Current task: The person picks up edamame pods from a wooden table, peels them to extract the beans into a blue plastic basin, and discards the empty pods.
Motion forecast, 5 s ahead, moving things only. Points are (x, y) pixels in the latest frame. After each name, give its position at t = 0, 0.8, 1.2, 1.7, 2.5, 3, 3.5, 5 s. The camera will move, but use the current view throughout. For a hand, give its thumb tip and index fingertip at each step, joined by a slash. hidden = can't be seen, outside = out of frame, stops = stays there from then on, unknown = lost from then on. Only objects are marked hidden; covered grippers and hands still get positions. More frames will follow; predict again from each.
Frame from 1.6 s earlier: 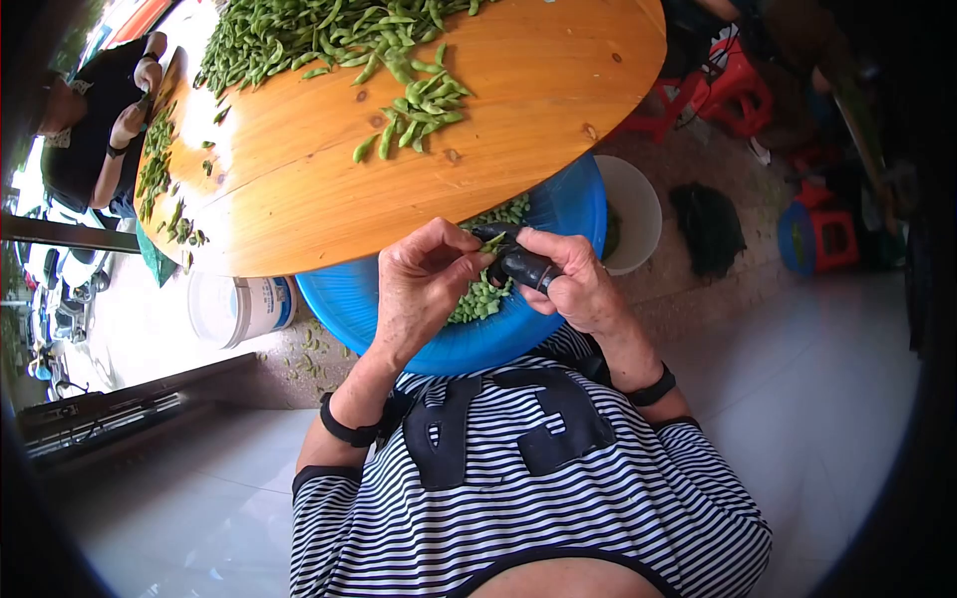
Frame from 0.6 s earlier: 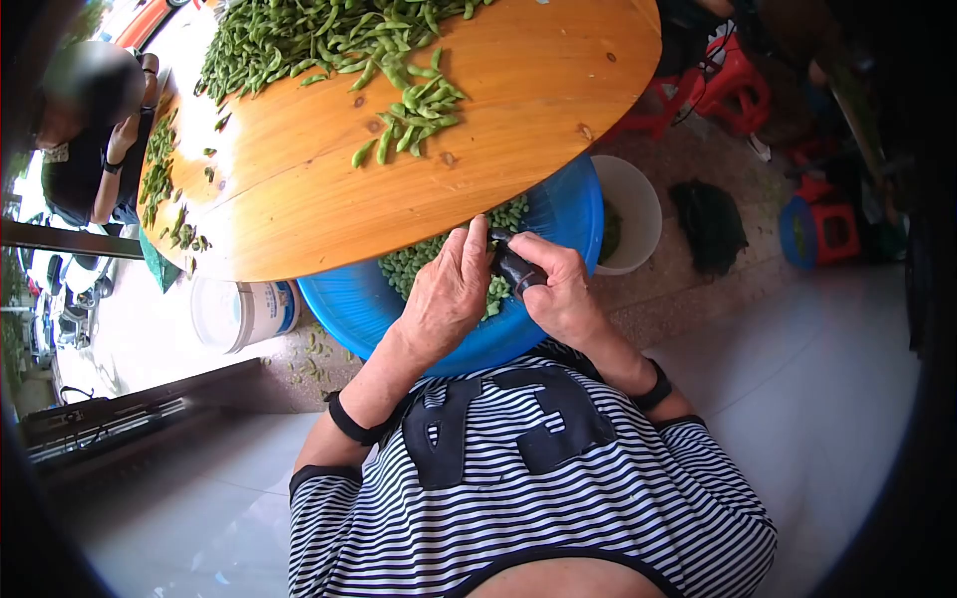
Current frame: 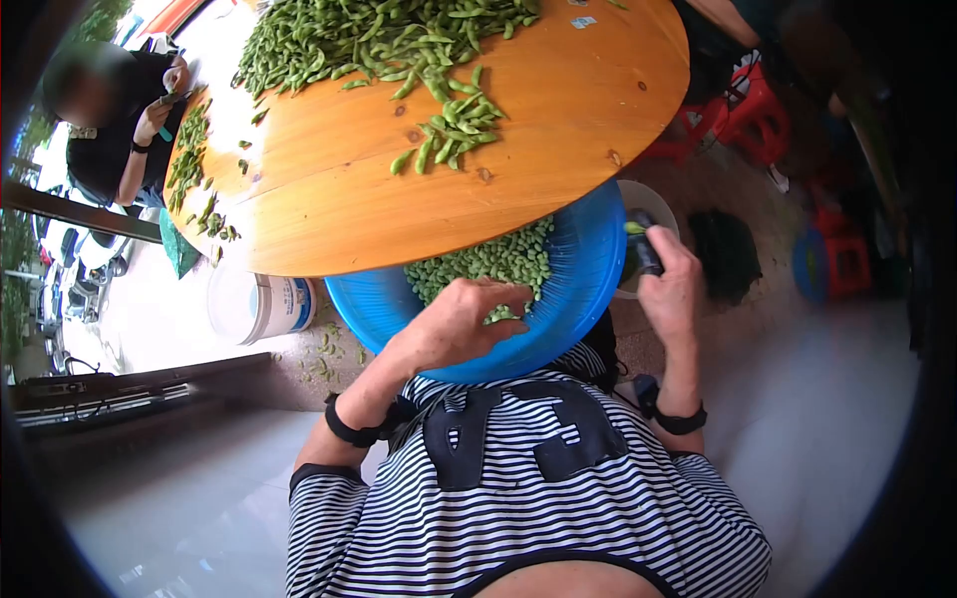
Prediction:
green edamame pod: (401, 160) (478, 221) (509, 243) (517, 259) hidden hidden hidden hidden
green edamame pod: (423, 154) (423, 154) (423, 154) (423, 154) (423, 154) (420, 149) (505, 227) (510, 260)
left hand: (517, 328)/(529, 294) (465, 227)/(464, 226) (500, 261)/(494, 258) (501, 262)/(504, 246) (497, 274)/(517, 235) (423, 170)/(420, 149) (492, 236)/(498, 238) (500, 255)/(511, 282)
right hand: (652, 259)/(645, 233) (556, 285)/(515, 258) (552, 288)/(516, 274) (561, 292)/(522, 277) (540, 297)/(527, 267) (680, 269)/(682, 233) (601, 274)/(564, 229) (553, 300)/(535, 272)

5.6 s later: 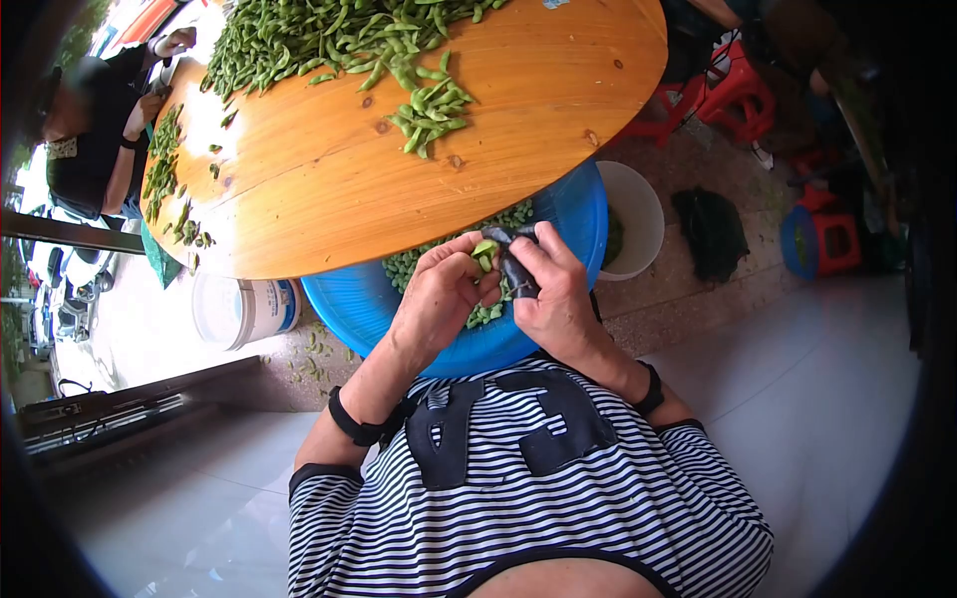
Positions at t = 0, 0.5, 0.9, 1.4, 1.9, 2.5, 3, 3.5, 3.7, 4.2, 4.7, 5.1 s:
green edamame pod: (484, 251) (605, 204) hidden hidden hidden hidden hidden hidden hidden hidden hidden hidden
green edamame pod: (413, 141) (413, 141) (405, 134) (482, 224) (498, 246) hidden hidden hidden hidden hidden hidden hidden
green edamame pod: hidden hidden hidden (430, 132) (430, 132) (430, 132) (428, 129) (498, 207) (495, 219) hidden hidden hidden
left hand: (480, 266)/(500, 243) (492, 270)/(506, 247) (399, 140)/(398, 131) (476, 239)/(470, 232) (492, 265)/(475, 258) (481, 263)/(490, 219) (418, 145)/(423, 127) (486, 214)/(483, 222) (488, 229)/(486, 234) (480, 263)/(472, 267) (506, 267)/(511, 264) (445, 137)/(451, 117)
right hand: (523, 287)/(507, 244) (625, 239)/(619, 211) (637, 238)/(624, 200) (526, 273)/(495, 260) (541, 281)/(505, 264) (534, 286)/(510, 250) (662, 235)/(662, 203) (545, 259)/(512, 243) (539, 261)/(503, 247) (542, 284)/(510, 249) (530, 263)/(516, 230) (680, 218)/(687, 185)

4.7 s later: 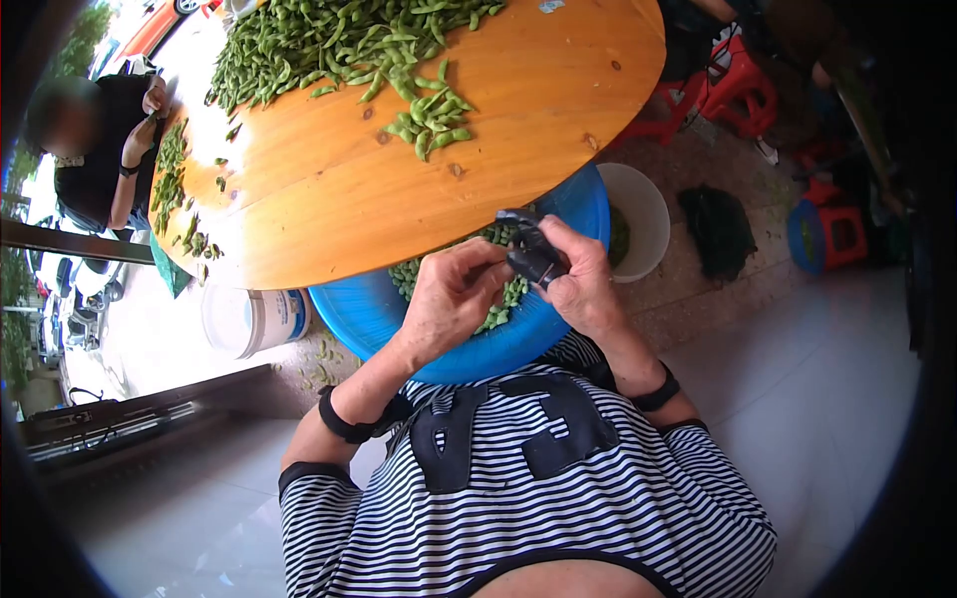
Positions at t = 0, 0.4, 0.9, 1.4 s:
green edamame pod: (452, 136) (454, 133) (498, 221) (507, 241)
left hand: (507, 274)/(512, 271) (444, 147)/(449, 127) (487, 237)/(484, 231) (482, 256)/(484, 259)
right hand: (531, 269)/(516, 237) (681, 219)/(687, 185) (546, 269)/(510, 258) (546, 275)/(503, 261)

